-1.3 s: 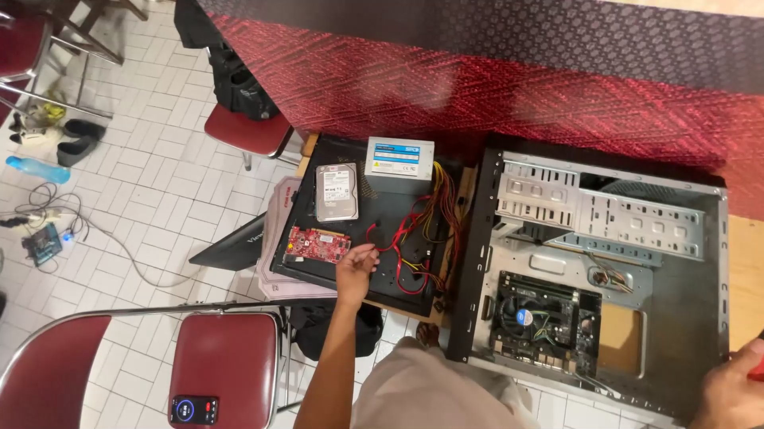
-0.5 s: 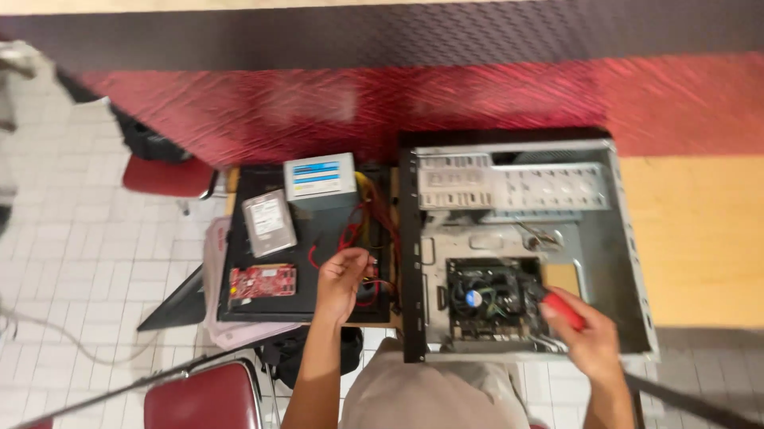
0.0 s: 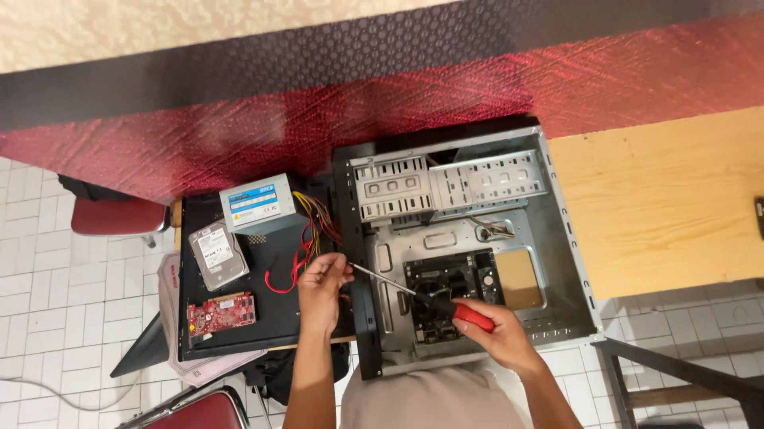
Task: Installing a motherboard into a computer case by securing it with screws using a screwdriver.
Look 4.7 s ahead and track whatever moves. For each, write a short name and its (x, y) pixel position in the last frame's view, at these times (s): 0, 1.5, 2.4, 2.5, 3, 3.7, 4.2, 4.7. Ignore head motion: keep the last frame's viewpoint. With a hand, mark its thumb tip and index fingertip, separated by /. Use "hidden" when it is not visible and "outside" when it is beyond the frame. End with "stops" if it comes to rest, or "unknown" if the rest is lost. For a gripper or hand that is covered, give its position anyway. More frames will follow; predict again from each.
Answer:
red and black screwdriver: (432, 303) (521, 269) (506, 252) (504, 250) (518, 240) (532, 240) (529, 241) (535, 242)
small metal screw: (350, 263) (438, 215) (429, 219) (431, 218) hidden hidden hidden hidden
left hand: (344, 258)/(345, 255) (438, 218)/(439, 220) (428, 216)/(431, 216) (431, 217)/(434, 214) (421, 217)/(439, 223) (454, 224)/(463, 238) (453, 220)/(458, 228) (465, 223)/(459, 230)
right hand: (458, 323)/(453, 300) (545, 296)/(540, 278) (533, 273)/(530, 252) (532, 273)/(529, 251) (552, 261)/(549, 238) (564, 253)/(555, 235) stops

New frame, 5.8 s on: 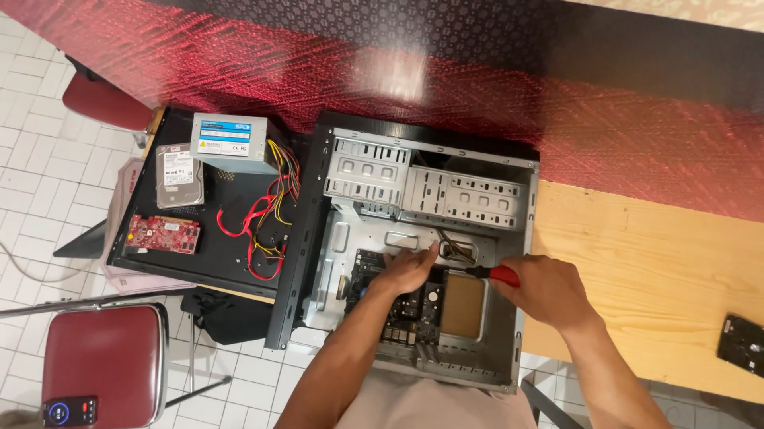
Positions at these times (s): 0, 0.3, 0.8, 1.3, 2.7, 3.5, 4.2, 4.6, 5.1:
red and black screwdriver: (477, 272) (470, 264) (474, 266) (516, 296) (507, 292) (479, 283) (481, 284) (480, 282) (474, 283)
left hand: (440, 242)/(432, 258) (438, 240)/(432, 255) (429, 257)/(429, 252) (422, 262)/(430, 252) (423, 266)/(426, 264) (425, 266)/(427, 261) (425, 266)/(426, 262) (422, 267)/(420, 265) (414, 265)/(412, 267)
right hand: (496, 284)/(505, 276) (470, 269)/(493, 259) (482, 272)/(503, 256) (541, 310)/(551, 320) (525, 307)/(537, 311) (480, 302)/(501, 304) stops

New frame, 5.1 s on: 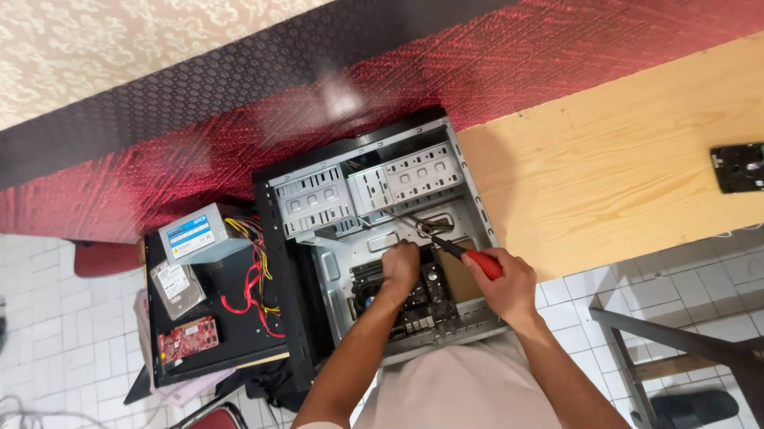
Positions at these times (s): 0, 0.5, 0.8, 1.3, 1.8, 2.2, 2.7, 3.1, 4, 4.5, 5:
red and black screwdriver: (450, 248) (453, 245) (444, 250) (431, 251) (431, 254) (431, 255) (455, 245) (447, 247) (409, 248) (396, 238) (397, 246)
small metal screw: hidden hidden hidden (368, 224) (362, 226) (364, 229) (383, 229) hidden hidden hidden hidden
left hand: (410, 259)/(410, 261) (413, 255)/(413, 254) (386, 230)/(385, 231) (364, 223)/(369, 223) (359, 224)/(365, 225) (361, 225)/(368, 227) (380, 223)/(388, 233) (400, 231)/(409, 240) (395, 231)/(407, 240) (404, 251)/(411, 241) (405, 252)/(412, 241)
right hand: (464, 263)/(482, 256) (468, 261)/(483, 255) (461, 266)/(479, 255) (454, 267)/(469, 255) (453, 266)/(468, 256) (447, 273)/(462, 255) (476, 255)/(489, 244) (459, 247)/(476, 236) (420, 258)/(412, 234) (395, 231)/(401, 213) (410, 234)/(397, 215)

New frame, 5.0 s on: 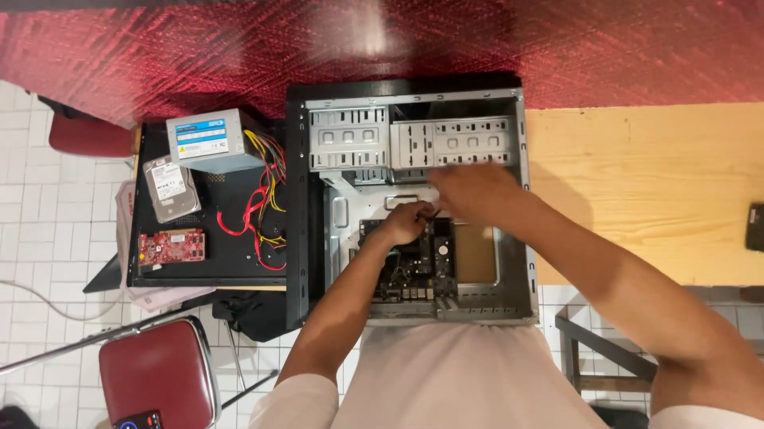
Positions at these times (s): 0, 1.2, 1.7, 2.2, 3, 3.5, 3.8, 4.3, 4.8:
red and black screwdriver: (436, 212) (441, 193) (449, 194) (449, 191) (441, 189) (439, 190) (447, 192) (441, 194) (447, 197)
left hand: (422, 219)/(431, 210) (437, 215)/(432, 215) (438, 217)/(437, 213) (440, 215)/(434, 211) (442, 212)/(440, 200) (440, 213)/(431, 194) (438, 212)/(437, 199) (440, 210)/(439, 200) (446, 213)/(439, 201)
right hand: (454, 203)/(445, 180) (422, 202)/(426, 178) (422, 197)/(427, 175) (424, 195)/(428, 176) (423, 196)/(430, 175) (418, 199)/(425, 179) stops

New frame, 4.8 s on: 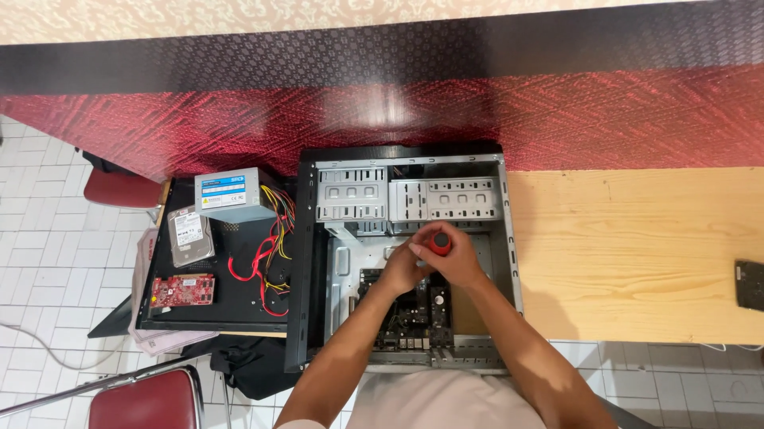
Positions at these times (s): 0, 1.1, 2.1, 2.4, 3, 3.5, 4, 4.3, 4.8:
red and black screwdriver: (438, 245) (433, 240) (428, 240) (432, 239) (424, 246) (435, 235) (419, 247) (435, 250) (445, 248)
left hand: (440, 262)/(434, 250) (435, 258)/(431, 237) (423, 259)/(423, 263) (424, 254)/(424, 257) (422, 264)/(427, 255) (437, 258)/(426, 231) (440, 253)/(435, 241) (442, 257)/(441, 241) (442, 263)/(441, 244)
right hand: (411, 249)/(415, 233) (411, 245)/(417, 226) (416, 251)/(424, 231) (416, 250)/(423, 233) (415, 255)/(417, 246) (428, 252)/(426, 252) (430, 264)/(427, 252) (440, 266)/(441, 260) (434, 268)/(436, 267)

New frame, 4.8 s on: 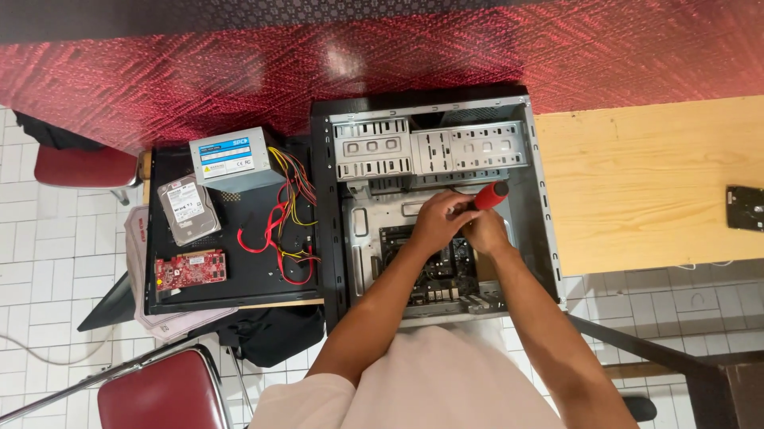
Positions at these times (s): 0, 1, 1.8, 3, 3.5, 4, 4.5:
left hand: (479, 217)/(475, 197) (474, 214)/(468, 198) (459, 231)/(453, 220) (454, 236)/(448, 221) stops
right hand: (459, 223)/(459, 222) (484, 191)/(484, 160) (473, 210)/(488, 203) (474, 209)/(469, 194) (470, 205)/(478, 187) (473, 208)/(476, 189) (475, 208)/(496, 194)

